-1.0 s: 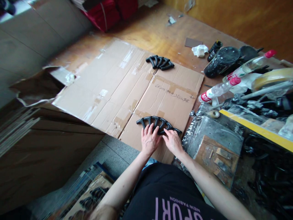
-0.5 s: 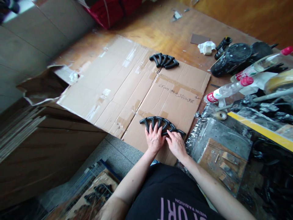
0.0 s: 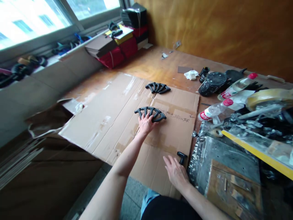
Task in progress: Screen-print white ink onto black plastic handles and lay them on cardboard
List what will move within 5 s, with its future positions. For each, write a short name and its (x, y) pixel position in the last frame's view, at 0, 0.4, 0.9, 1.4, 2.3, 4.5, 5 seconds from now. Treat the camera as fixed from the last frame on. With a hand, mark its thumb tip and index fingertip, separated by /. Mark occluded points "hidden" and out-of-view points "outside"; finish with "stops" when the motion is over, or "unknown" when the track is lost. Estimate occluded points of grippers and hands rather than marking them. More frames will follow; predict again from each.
screen-printing frame with yellow edge: (263, 144) (263, 144) (263, 144) (263, 144) (250, 198) (234, 129) (270, 141)
bunch of black plastic handles: (151, 114) (154, 100) (155, 103) stops
black plastic handle: hidden hidden hidden hidden hidden outside (270, 215)
left hand: (157, 123)/(153, 117) (159, 108)/(156, 101) unknown
right hand: (168, 166)/(164, 157) (167, 169)/(163, 158) (213, 176)/(208, 170) outside outside/(290, 199) outside (259, 209)/(246, 199)

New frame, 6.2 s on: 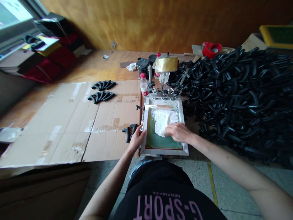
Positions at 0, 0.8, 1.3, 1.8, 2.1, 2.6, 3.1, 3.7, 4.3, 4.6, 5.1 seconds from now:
screen-printing frame with yellow edge: (164, 126) (172, 117) (184, 91) (184, 91) (184, 91) (184, 91) (184, 91) (166, 127) (164, 126) (165, 126) (182, 89)
ink-covered squeegee: (168, 131) (170, 80) (170, 80) (170, 80) (170, 80) (170, 80) (170, 80) (170, 80) (166, 125) (164, 121) (165, 102)
black plastic handle: hidden hidden (159, 132) (133, 136) (121, 138) stops
black plastic handle: hidden hidden hidden hidden (204, 126) (171, 126) (163, 127) hidden hidden hidden (166, 126)
left hand: (146, 131)/(143, 125) (132, 105)/(141, 108) (157, 131)/(161, 135) unknown
right hand: (169, 130)/(167, 132) (189, 96)/(190, 93) (161, 133)/(161, 132) (211, 131)/(206, 132) (204, 129)/(203, 126) (173, 127)/(169, 124) (166, 129)/(161, 126) (174, 110)/(175, 101) (169, 129)/(166, 130) (164, 125)/(161, 120) (175, 121)/(178, 122)

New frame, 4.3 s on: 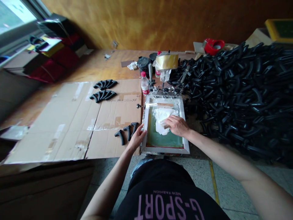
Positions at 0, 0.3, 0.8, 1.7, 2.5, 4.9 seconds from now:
screen-printing frame with yellow edge: (165, 125) (166, 125) (183, 87) (179, 85) (167, 125) (180, 89)
ink-covered squeegee: (167, 123) (165, 119) (166, 102) (168, 77) stops
black plastic handle: hidden hidden (166, 124) (114, 138) stops
black plastic handle: hidden hidden hidden (199, 137) hidden (110, 146)
left hand: (147, 131)/(145, 125) (146, 130)/(143, 123) (130, 92)/(139, 91) (121, 138)/(120, 145) (139, 125)/(142, 121) (115, 142)/(120, 149)
right hand: (170, 128)/(167, 129) (165, 123)/(162, 118) (176, 120)/(179, 120) (202, 135)/(196, 134) (188, 116)/(185, 117) (203, 126)/(202, 120)

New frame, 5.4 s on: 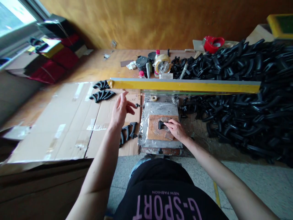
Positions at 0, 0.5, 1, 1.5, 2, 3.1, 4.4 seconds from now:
screen-printing frame with yellow edge: (179, 87) (165, 124) (164, 124) (164, 124) (180, 101) (157, 90) (157, 90)
ink-covered squeegee: (166, 76) (166, 76) (166, 131) (163, 123) (166, 83) stops
black plastic handle: (133, 129) (133, 129) (133, 129) (133, 129) (133, 129) (120, 130) (102, 104)
black plastic handle: (127, 132) (127, 132) (127, 132) (127, 132) (127, 132) (127, 132) (102, 105)
black plastic handle: (122, 136) (122, 136) (122, 136) (122, 136) (122, 136) (122, 136) (96, 104)
black plastic handle: (115, 139) (115, 139) (115, 139) (115, 139) (115, 139) (115, 139) (90, 106)
black plastic handle: (109, 144) (110, 142) (110, 142) (110, 142) (110, 142) (99, 149) (80, 108)
black plastic handle: (163, 125) hidden hidden hidden (163, 125) (127, 126) (133, 126)
left hand: (123, 95)/(130, 95) (141, 127)/(141, 121) (144, 130)/(143, 125) (144, 129)/(141, 124) (125, 92)/(136, 93) (111, 143)/(117, 150) (106, 111)/(102, 108)
right hand: (167, 126)/(163, 124) (189, 110)/(185, 106) (168, 129)/(166, 131) (163, 125)/(161, 123) unknown

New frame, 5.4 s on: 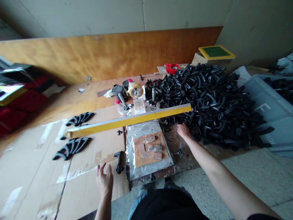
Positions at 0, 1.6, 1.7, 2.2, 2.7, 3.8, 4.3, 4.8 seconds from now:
screen-printing frame with yellow edge: (135, 120) (149, 145) (149, 145) (149, 144) (149, 145) (144, 114) (144, 114) (147, 146)
ink-covered squeegee: (139, 106) (139, 106) (139, 106) (151, 152) (147, 143) (139, 102) stops
black plastic handle: hidden hidden hidden hidden hidden (177, 129) (152, 142) hidden
left hand: (110, 165)/(107, 163) (114, 146)/(121, 143) (124, 153)/(124, 146) (130, 155)/(128, 149) (128, 155)/(126, 147) unknown
right hand: (178, 128)/(178, 128) (163, 123)/(163, 121) (156, 123)/(156, 115) (153, 149)/(153, 152) (146, 146)/(142, 143) (174, 134)/(176, 136) (161, 140)/(158, 137) (163, 134)/(163, 130)

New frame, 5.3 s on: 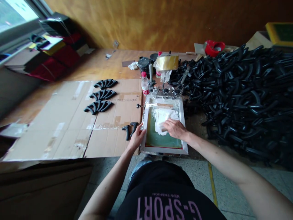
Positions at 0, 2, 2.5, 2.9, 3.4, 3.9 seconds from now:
screen-printing frame with yellow edge: (164, 125) (182, 89) (182, 89) (169, 121) (165, 125) (164, 125)
ink-covered squeegee: (165, 126) (167, 79) (167, 79) (167, 79) (164, 118) (165, 135)
right hand: (167, 126)/(165, 127) (205, 122)/(204, 127) (174, 127)/(168, 123) unknown

